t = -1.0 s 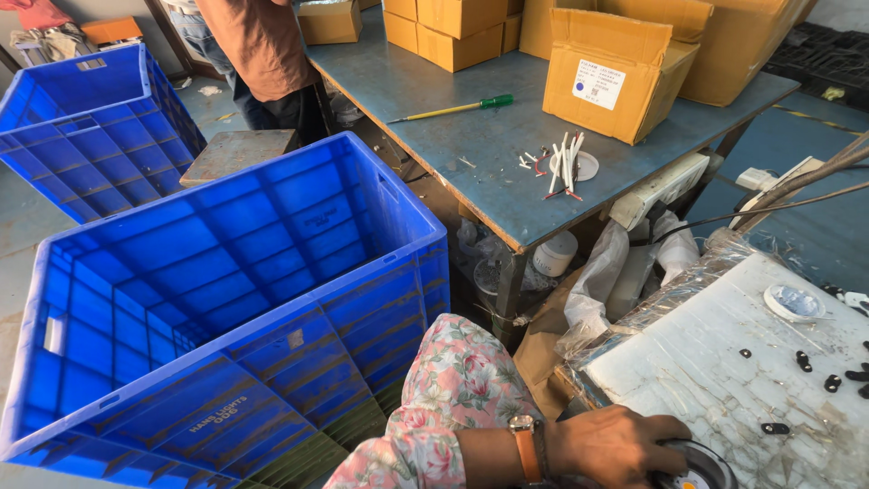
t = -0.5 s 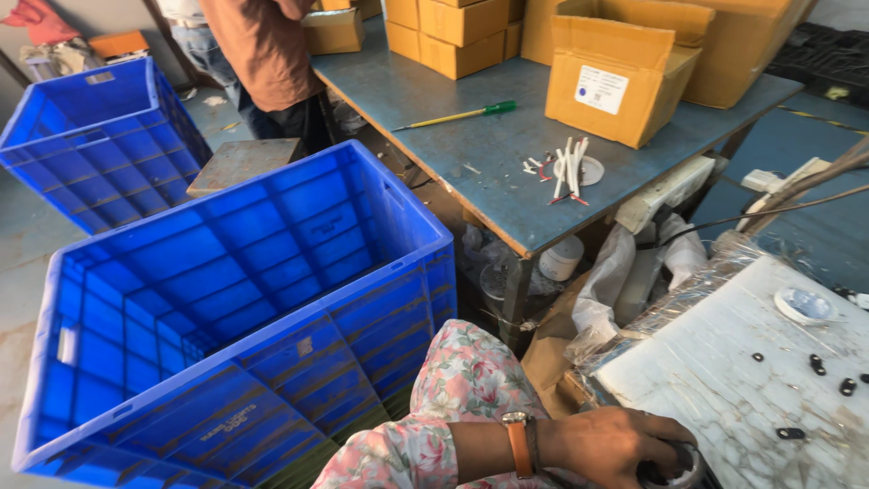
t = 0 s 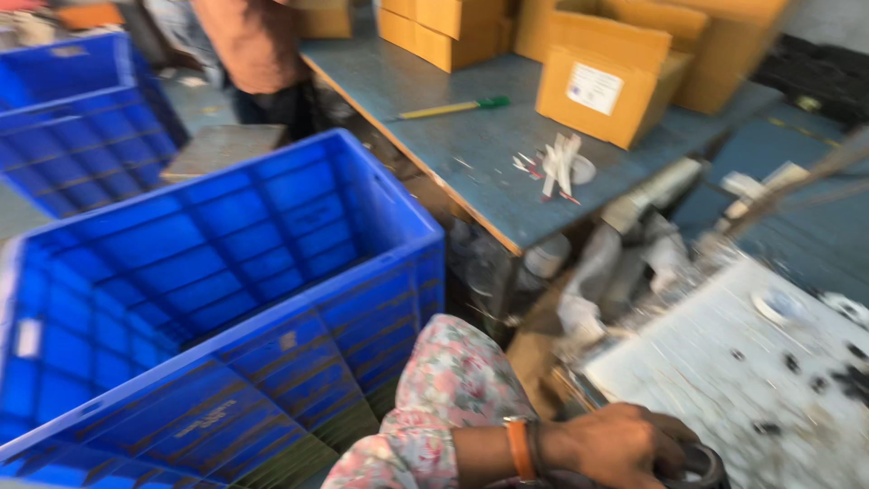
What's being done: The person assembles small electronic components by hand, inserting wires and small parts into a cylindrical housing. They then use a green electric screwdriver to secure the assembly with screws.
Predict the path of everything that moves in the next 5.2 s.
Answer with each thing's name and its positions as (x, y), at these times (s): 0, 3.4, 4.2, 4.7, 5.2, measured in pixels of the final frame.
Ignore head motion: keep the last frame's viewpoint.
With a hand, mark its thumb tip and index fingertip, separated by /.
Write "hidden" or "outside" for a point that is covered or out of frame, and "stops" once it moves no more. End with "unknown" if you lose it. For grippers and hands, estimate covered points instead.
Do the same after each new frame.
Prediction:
black finned cylindrical housing with wire: (695, 469) (708, 457) (707, 445) stops
left hand: outside/(662, 462) (695, 486)/(735, 432) (700, 484)/(734, 422) (710, 483)/(724, 427) (711, 482)/(729, 441)

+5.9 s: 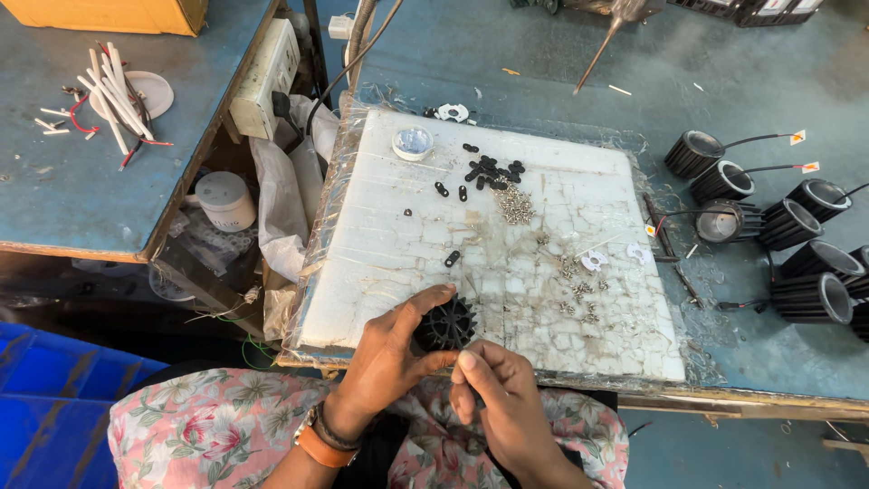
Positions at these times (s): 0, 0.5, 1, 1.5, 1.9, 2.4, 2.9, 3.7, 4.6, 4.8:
black finned cylindrical housing with wire: (445, 326) (448, 318) (447, 322) (439, 315) (424, 312) (428, 324) (433, 337) (440, 327) (438, 335) (438, 335)
small black plastic cable clamp: (470, 147) (470, 147) (470, 147) (470, 147) (472, 182) (475, 231) (477, 277) (456, 303) (447, 307) (449, 307)
left hand: (458, 359)/(442, 290) (456, 354)/(449, 309) (449, 361)/(456, 328) (456, 341)/(452, 321) (447, 345)/(442, 322) (405, 362)/(407, 337) (445, 371)/(446, 355) (470, 366)/(457, 341) (448, 329)/(450, 315) (449, 332)/(446, 323)
right hand: (467, 359)/(458, 384) (475, 371)/(465, 394) (459, 373)/(452, 386) (524, 190)/(520, 197) (454, 146)/(470, 151) unknown

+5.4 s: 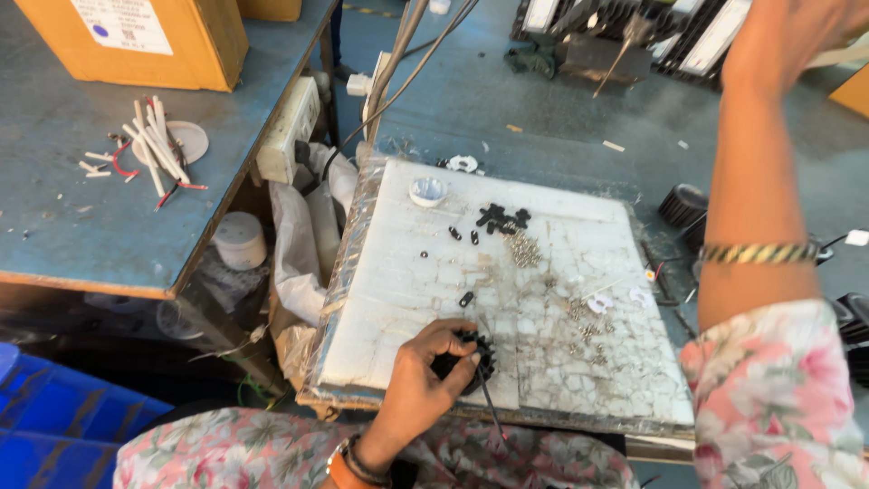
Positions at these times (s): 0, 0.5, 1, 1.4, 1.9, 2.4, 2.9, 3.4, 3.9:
green electric screwdriver: (634, 30) (615, 19) (648, 83) (631, 89) (628, 91) (638, 93) (682, 125) (628, 220) (624, 216)
left hand: (469, 360)/(463, 357) (470, 356)/(462, 353) (468, 353)/(459, 353) (466, 353)/(462, 351) (467, 351)/(460, 351) (467, 354)/(460, 352) (485, 363)/(471, 346) (487, 369)/(469, 348) (480, 365)/(471, 345)
right hand: (728, 1)/outside outside (684, 78)/(627, 62) (656, 94)/(604, 77) (654, 95)/(600, 81) (662, 97)/(608, 79) (784, 135)/(656, 114) (794, 214)/(656, 175) (789, 229)/(652, 180)

